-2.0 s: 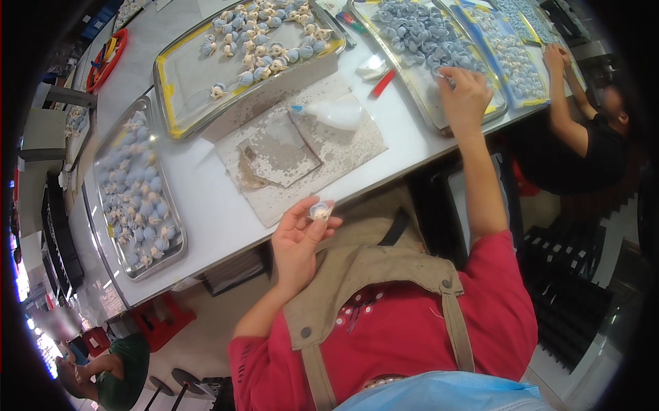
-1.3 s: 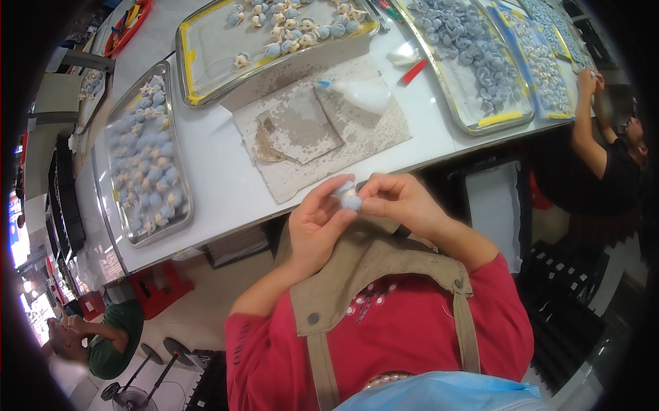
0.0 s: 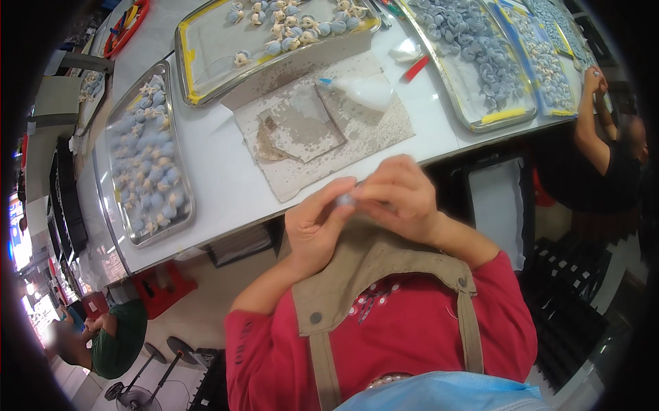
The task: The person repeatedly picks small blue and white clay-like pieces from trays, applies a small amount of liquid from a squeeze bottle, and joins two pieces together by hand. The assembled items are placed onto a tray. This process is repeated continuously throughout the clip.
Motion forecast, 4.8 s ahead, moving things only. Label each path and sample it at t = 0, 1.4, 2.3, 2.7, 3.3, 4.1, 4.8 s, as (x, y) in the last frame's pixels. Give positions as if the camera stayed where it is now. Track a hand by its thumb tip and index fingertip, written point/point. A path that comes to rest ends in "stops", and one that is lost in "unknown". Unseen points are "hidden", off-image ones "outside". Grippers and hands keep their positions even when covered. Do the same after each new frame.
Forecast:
white squeeze bottle with blue nozzle: (366, 92) (366, 92) (366, 92) (366, 92) (366, 98) (406, 173) (400, 197)
blue and cream figurine: (346, 197) (349, 212) (217, 162) hidden hidden hidden hidden
small blue cap piece: (346, 201) (345, 216) (218, 164) hidden hidden hidden hidden
blue and cream figurine: (242, 59) (242, 59) (242, 59) (242, 59) (290, 187) (339, 194) (338, 196)
left hand: (350, 209)/(345, 181) (343, 226)/(348, 200) (229, 163)/(213, 152) (205, 81)/(199, 68) (294, 191)/(288, 171) (343, 208)/(336, 179) (348, 209)/(336, 181)
right hand: (364, 203)/(360, 185) (359, 228)/(334, 196) (376, 145)/(372, 117) (385, 112)/(392, 86) (370, 119)/(380, 96) (410, 173)/(414, 153) (388, 201)/(409, 182)

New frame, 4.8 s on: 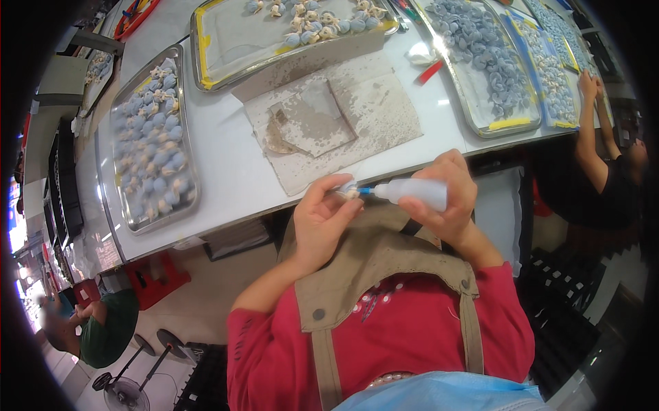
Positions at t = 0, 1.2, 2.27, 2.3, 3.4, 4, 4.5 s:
white squeeze bottle with blue nozzle: (414, 193) (422, 157) (376, 97) stops
blue and cream figurine: (348, 191) (341, 186) (348, 184) (348, 184) (355, 188) (367, 202) (365, 204)
small blue cap piece: hidden hidden (472, 52) (468, 54) (355, 192) (365, 206) (362, 208)
left hand: (357, 204)/(347, 176) (345, 197)/(337, 173) (355, 197)/(346, 173) (356, 197)/(346, 172) (359, 205)/(354, 176) (363, 217)/(366, 191) (360, 218)/(365, 194)
right hand: (400, 198)/(421, 180) (419, 149)/(424, 141) (474, 58)/(476, 45) (470, 65)/(470, 51) (375, 201)/(372, 190) (371, 219)/(357, 183) (368, 220)/(355, 187)

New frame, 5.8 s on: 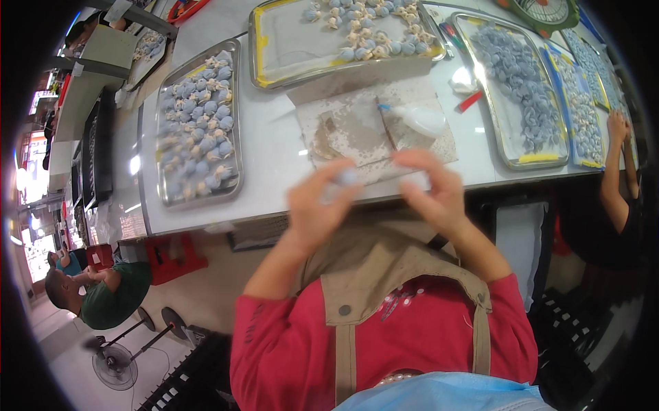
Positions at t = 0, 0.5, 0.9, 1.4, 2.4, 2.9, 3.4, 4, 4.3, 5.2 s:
white squeeze bottle with blue nozzle: (419, 118) (419, 118) (419, 118) (419, 118) (453, 203) (444, 211) (450, 206) (449, 203) (454, 178) (414, 116)
blue and cream figurine: (311, 16) (311, 16) (333, 19) (337, 22) (381, 193) (382, 198) (386, 197) (385, 195) (381, 193) (399, 196)
left hand: (351, 186)/(344, 165) (262, 65)/(260, 54) (328, 22)/(331, 12) (331, 28)/(331, 15) (387, 206)/(382, 181) (389, 212)/(384, 185) (387, 207)/(382, 183) (386, 205)/(382, 183) (381, 202)/(378, 180) (394, 206)/(394, 185)
right hand: (408, 186)/(402, 162) (438, 130)/(444, 111) (436, 127)/(442, 111) (430, 128)/(438, 111) (442, 207)/(461, 190) (428, 216)/(453, 199) (436, 208)/(458, 195) (435, 204)/(455, 193) (451, 172)/(461, 161) (501, 89)/(511, 88)

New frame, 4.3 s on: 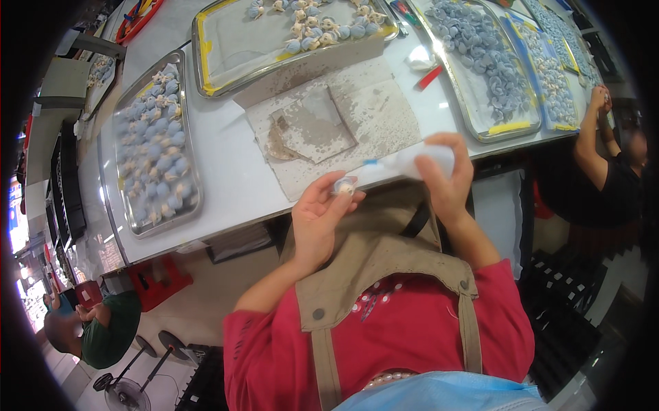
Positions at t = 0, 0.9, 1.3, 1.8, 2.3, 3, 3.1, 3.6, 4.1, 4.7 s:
white squeeze bottle with blue nozzle: (420, 161) (369, 101) stops
blue and cream figurine: (344, 187) (364, 188) (374, 189) (362, 187) (362, 191) (366, 195) (370, 199) (373, 206) (368, 197) (367, 200)
small blue cap piece: hidden (471, 64) (402, 166) (365, 191) (361, 195) (364, 199) (366, 204) (368, 210) (361, 200) (361, 202)
left hand: (346, 196)/(341, 173) (361, 198)/(358, 175) (375, 208)/(373, 174) (366, 204)/(364, 170) (363, 205)/(363, 180) (365, 211)/(364, 182) (367, 216)/(364, 185) (366, 220)/(368, 197) (359, 215)/(357, 186) (363, 214)/(362, 190)
right hand: (417, 155)/(426, 142) (462, 62)/(473, 59) (418, 169)/(407, 150) (384, 202)/(381, 183) (379, 205)/(378, 195) (375, 202)/(371, 166) (373, 213)/(360, 171) (373, 218)/(358, 187) (371, 213)/(352, 179) (374, 204)/(351, 177)

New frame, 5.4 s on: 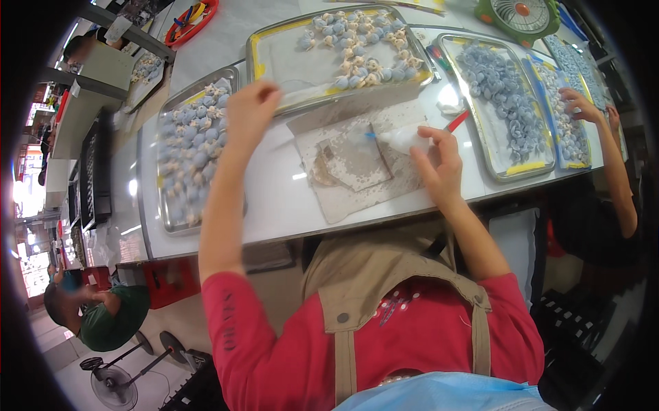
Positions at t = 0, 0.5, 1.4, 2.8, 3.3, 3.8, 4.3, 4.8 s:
white squeeze bottle with blue nozzle: (406, 140) (406, 140) (451, 206) (441, 229) (440, 226) (438, 176) (413, 145) (413, 145)
blue and cream figurine: (341, 81) (320, 73) (380, 221) (382, 223) (383, 224) (378, 219) (379, 218) (388, 220)
left hand: (277, 95)/(272, 91) (326, 77)/(322, 71) (388, 229)/(387, 202) (387, 236)/(382, 210) (387, 236)/(381, 212) (381, 229)/(376, 206) (381, 230)/(376, 207) (389, 231)/(385, 207)
right hand: (418, 150)/(424, 131) (408, 151)/(416, 128) (447, 215)/(457, 196) (428, 232)/(448, 220) (427, 229)/(446, 218) (438, 170)/(443, 165) (499, 122)/(502, 119) (491, 127)/(494, 125)

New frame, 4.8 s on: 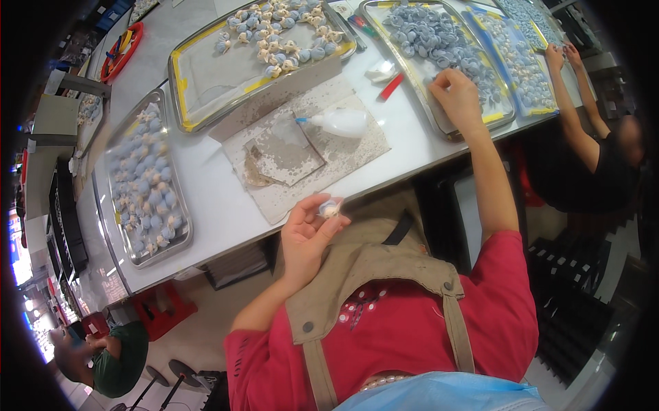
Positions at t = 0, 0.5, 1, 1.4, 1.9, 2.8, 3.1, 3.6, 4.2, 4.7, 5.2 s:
white squeeze bottle with blue nozzle: (340, 122) (340, 122) (340, 122) (340, 122) (340, 122) (340, 122) (340, 122) (340, 122) (340, 122) (340, 122) (368, 148)
blue and cream figurine: (329, 209) (331, 208) (333, 203) (333, 206) (334, 214) (342, 230) (338, 228) (229, 184) hidden hidden hidden
small blue cap piece: (432, 82) (432, 78) (379, 181) (334, 211) (333, 217) (340, 234) (336, 231) (230, 186) hidden hidden hidden
blue and cream figurine: (222, 46) (222, 46) (222, 46) (222, 46) (222, 46) (222, 46) (222, 46) (222, 46) (224, 45) (231, 90) (321, 201)
left hand: (334, 220)/(326, 195) (337, 219)/(331, 193) (343, 220)/(332, 186) (340, 221)/(331, 190) (338, 229)/(335, 204) (342, 242)/(345, 220) (337, 240)/(341, 215) (235, 196)/(220, 178) (223, 51)/(218, 43) (234, 86)/(234, 76) (326, 212)/(317, 188)
right hand: (434, 86)/(438, 83) (432, 85)/(427, 68) (383, 180)/(389, 162) (351, 218)/(348, 205) (352, 222)/(346, 206) (348, 239)/(326, 212) (349, 232)/(323, 208) (358, 169)/(346, 158) (376, 134)/(371, 126) (372, 130)/(376, 107) (375, 159)/(382, 140)

